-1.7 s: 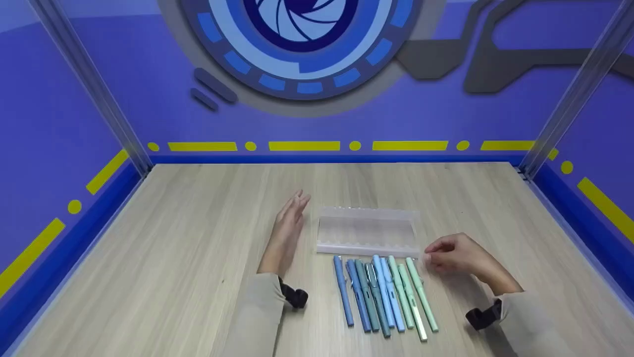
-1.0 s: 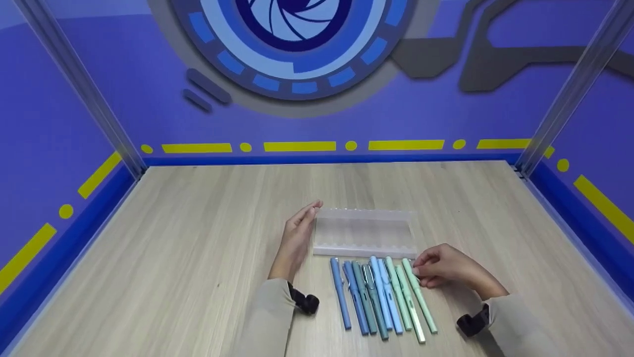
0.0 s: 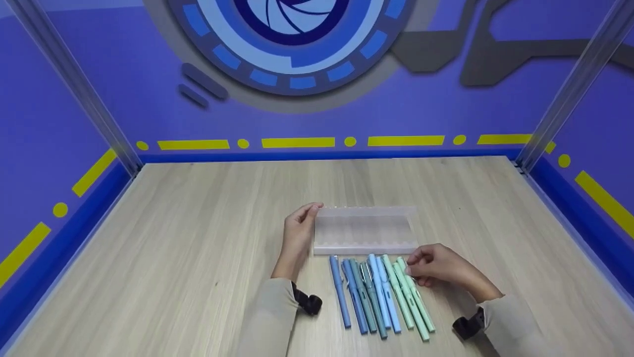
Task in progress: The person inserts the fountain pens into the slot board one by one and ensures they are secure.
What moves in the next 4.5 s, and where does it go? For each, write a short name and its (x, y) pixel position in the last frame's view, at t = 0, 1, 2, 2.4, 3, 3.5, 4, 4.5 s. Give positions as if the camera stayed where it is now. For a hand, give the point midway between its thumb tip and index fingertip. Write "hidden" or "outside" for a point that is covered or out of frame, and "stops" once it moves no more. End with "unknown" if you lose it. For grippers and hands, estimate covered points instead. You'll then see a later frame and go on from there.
mint green fountain pen: (417, 294) (419, 293) (420, 268) (416, 249) (415, 225) (414, 214) (410, 215) (409, 218)
right hand: (410, 271) (403, 267) (411, 240) (413, 223) (416, 201) (417, 193) (414, 194) (411, 199)

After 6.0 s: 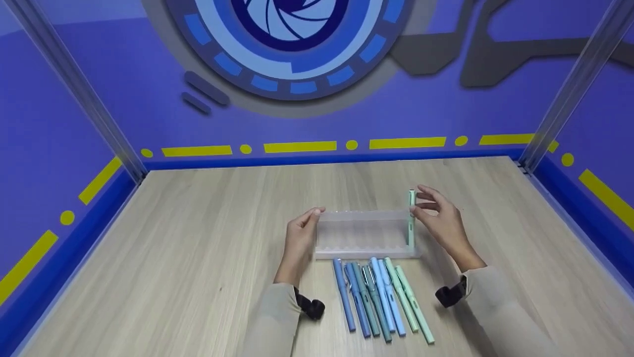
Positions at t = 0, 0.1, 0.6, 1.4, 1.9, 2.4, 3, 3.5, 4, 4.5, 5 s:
mint green fountain pen: (415, 303) (415, 303) (415, 303) (415, 303) (415, 303) (415, 303) (415, 303) (415, 305) (415, 303) (416, 301) (413, 290)
right hand: (417, 200) (420, 201) (424, 215) (406, 256) (401, 269) (399, 273) (398, 274) (401, 276) (404, 273) (404, 270) (405, 259)

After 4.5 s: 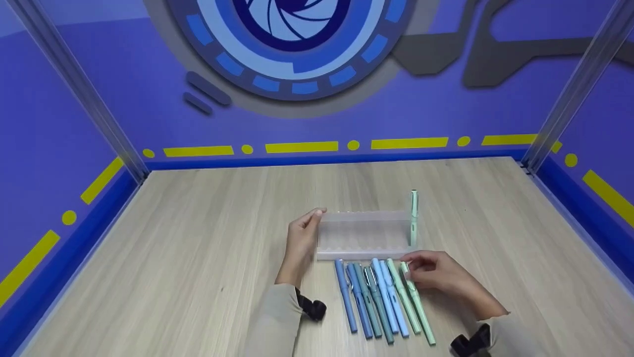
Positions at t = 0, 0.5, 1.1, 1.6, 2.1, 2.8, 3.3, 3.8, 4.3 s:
mint green fountain pen: (418, 302) (416, 291) (414, 266) (413, 242) (412, 223) (408, 218) (405, 222) stops
right hand: (406, 271) (407, 259) (408, 237) (411, 215) (412, 198) (411, 195) (408, 202) stops

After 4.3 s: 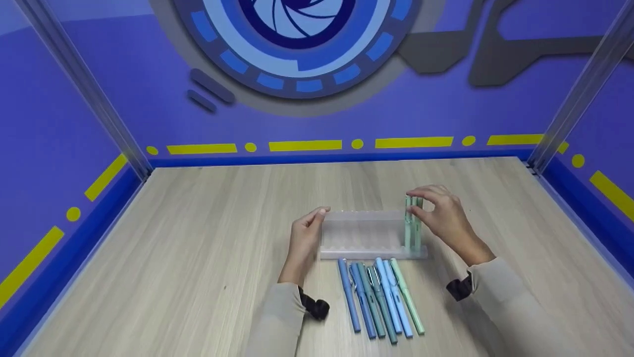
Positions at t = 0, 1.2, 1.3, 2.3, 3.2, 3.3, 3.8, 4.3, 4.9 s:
right hand: (410, 205) (410, 201) (410, 201) (411, 214) (401, 265) (400, 268) (398, 271) stops

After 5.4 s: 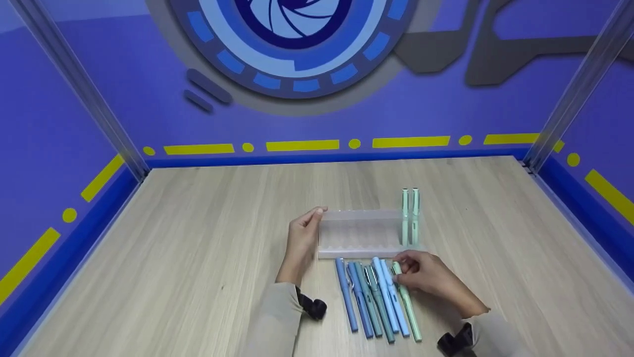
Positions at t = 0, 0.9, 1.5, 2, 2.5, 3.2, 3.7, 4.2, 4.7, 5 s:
mint green fountain pen: (407, 300) (410, 298) (408, 292) (406, 281) (404, 263) (404, 237) (401, 220) stops
right hand: (397, 274) (399, 269) (403, 263) (402, 252) (404, 235) (408, 212) (408, 201) (406, 201) (404, 204) (402, 206)

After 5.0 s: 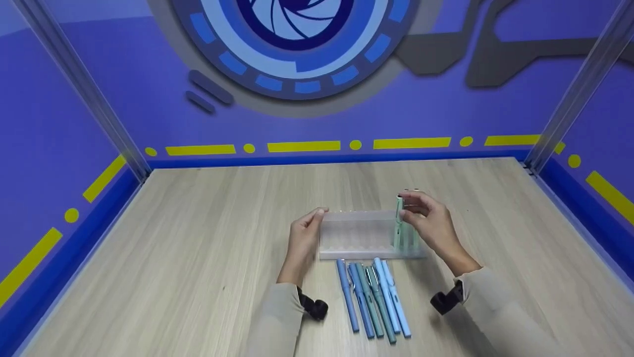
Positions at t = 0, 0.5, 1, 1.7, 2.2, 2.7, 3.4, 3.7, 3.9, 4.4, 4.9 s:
right hand: (404, 207) (402, 207) (401, 204) (399, 202) (401, 200) (404, 200) (399, 230) (394, 245) (392, 253) (390, 269) (389, 272)

